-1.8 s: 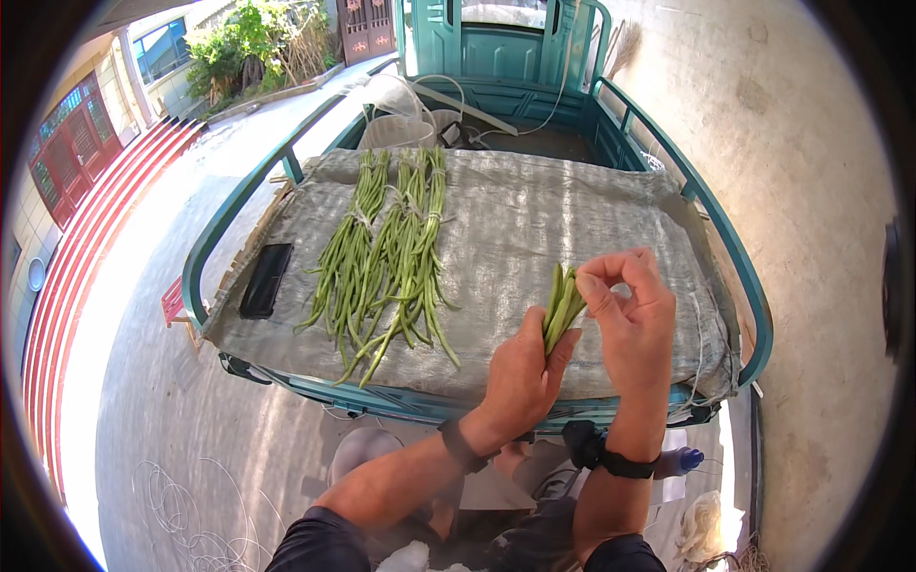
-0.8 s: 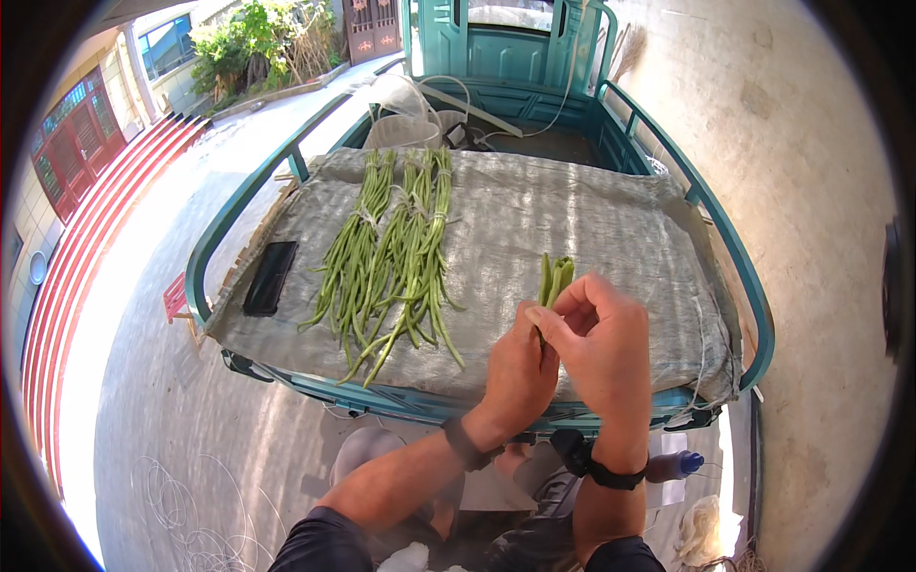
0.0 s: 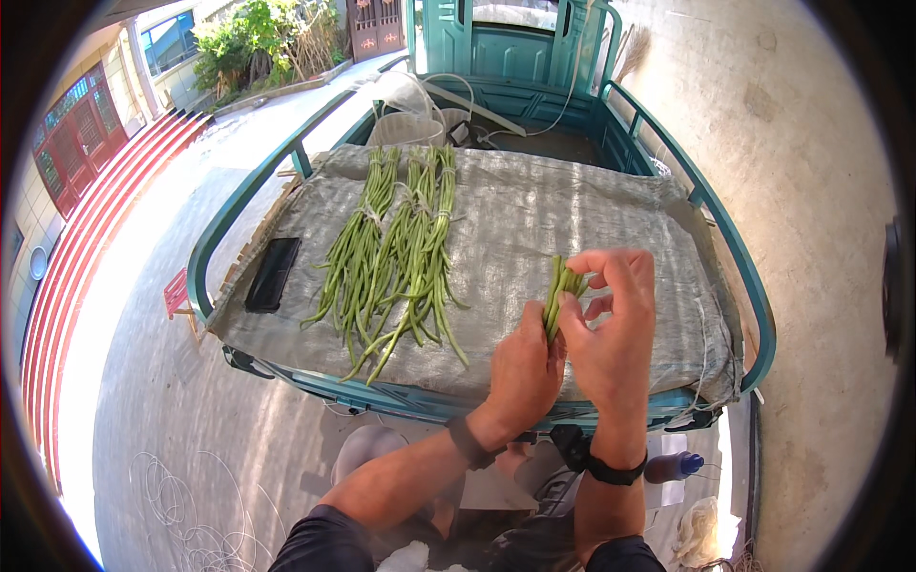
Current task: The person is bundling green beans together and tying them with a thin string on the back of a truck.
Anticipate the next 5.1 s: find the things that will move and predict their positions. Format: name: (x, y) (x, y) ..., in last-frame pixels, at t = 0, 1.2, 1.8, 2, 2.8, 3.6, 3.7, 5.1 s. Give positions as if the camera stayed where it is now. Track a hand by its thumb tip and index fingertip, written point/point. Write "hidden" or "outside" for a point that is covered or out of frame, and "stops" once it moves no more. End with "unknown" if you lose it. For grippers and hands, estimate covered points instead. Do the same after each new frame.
untied bunch of green beans: (551, 326) (555, 331) (566, 329) (566, 331) (574, 337) (565, 337) (566, 337) (545, 339)
left hand: (563, 328)/(547, 318) (568, 332)/(554, 316) (574, 328)/(561, 317) (580, 326)/(563, 318) (594, 332)/(569, 330) (585, 332)/(563, 331) (585, 332)/(563, 331) (561, 337)/(542, 330)
right hand: (574, 298)/(580, 262) (574, 305)/(578, 294) (584, 300)/(607, 282) (585, 292)/(613, 274) (602, 279)/(611, 282) (592, 286)/(596, 289) (589, 292)/(596, 291) (562, 310)/(572, 301)

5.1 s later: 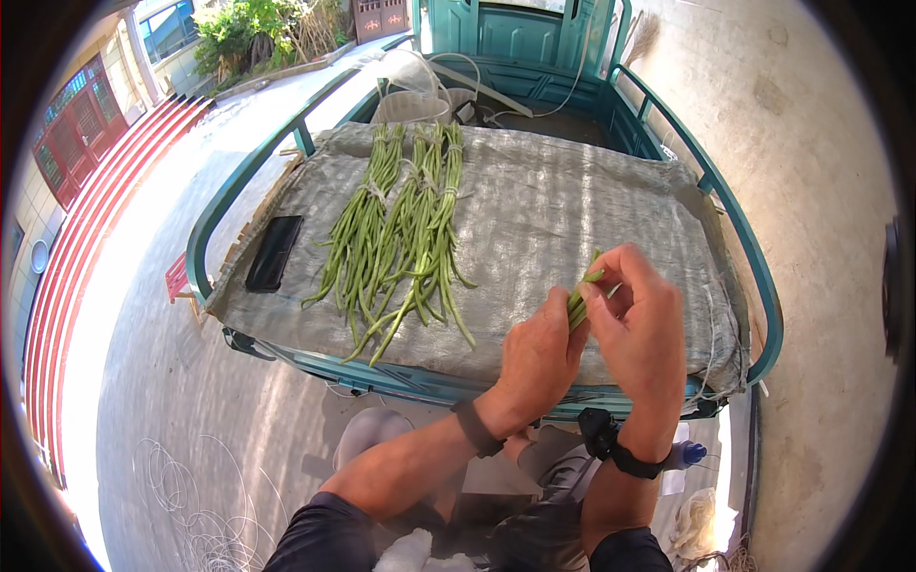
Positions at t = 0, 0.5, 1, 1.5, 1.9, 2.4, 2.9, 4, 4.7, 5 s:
untied bunch of green beans: (570, 317) (583, 321) (590, 322) (591, 324) (589, 321) (596, 315) (612, 314) (670, 329) (677, 347) (675, 346)
left hand: (585, 316)/(565, 308) (597, 320)/(579, 311) (602, 322)/(583, 312) (602, 325)/(586, 312) (601, 319)/(582, 310) (611, 308)/(587, 308) (639, 309)/(630, 290) (689, 331)/(679, 343) (690, 344)/(656, 383) (695, 352)/(659, 375)
right hand: (592, 285)/(603, 275) (606, 293)/(617, 284) (613, 296)/(623, 288) (612, 300)/(620, 294) (607, 307)/(618, 282) (615, 276)/(647, 241) (645, 286)/(675, 240) (717, 289)/(721, 281) (700, 333)/(678, 288) (684, 312)/(672, 300)

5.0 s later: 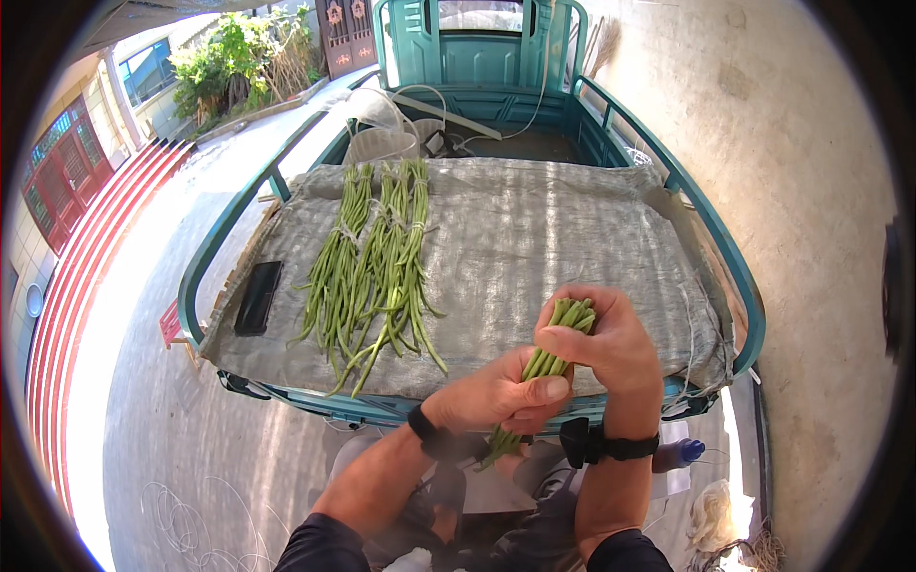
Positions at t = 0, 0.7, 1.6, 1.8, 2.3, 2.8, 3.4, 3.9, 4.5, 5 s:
untied bunch of green beans: (544, 369) (535, 343) (548, 346) (546, 346) (535, 348) (526, 341) (546, 343) (543, 341) (533, 377) (519, 342)
left hand: (565, 373)/(541, 395) (556, 340)/(542, 315) (557, 311)/(570, 345) (562, 318)/(566, 353) (548, 318)/(556, 353) (546, 320)/(552, 329) (566, 337)/(555, 307) (561, 337)/(560, 310) (556, 371)/(553, 398) (548, 318)/(541, 351)
right hand: (540, 339)/(540, 327) (534, 295)/(552, 298) (571, 292)/(574, 299) (564, 296)/(572, 305) (556, 301)/(564, 309) (552, 307)/(567, 305) (537, 303)/(548, 297) (543, 294)/(553, 297) (534, 339)/(546, 331) (544, 300)/(561, 261)

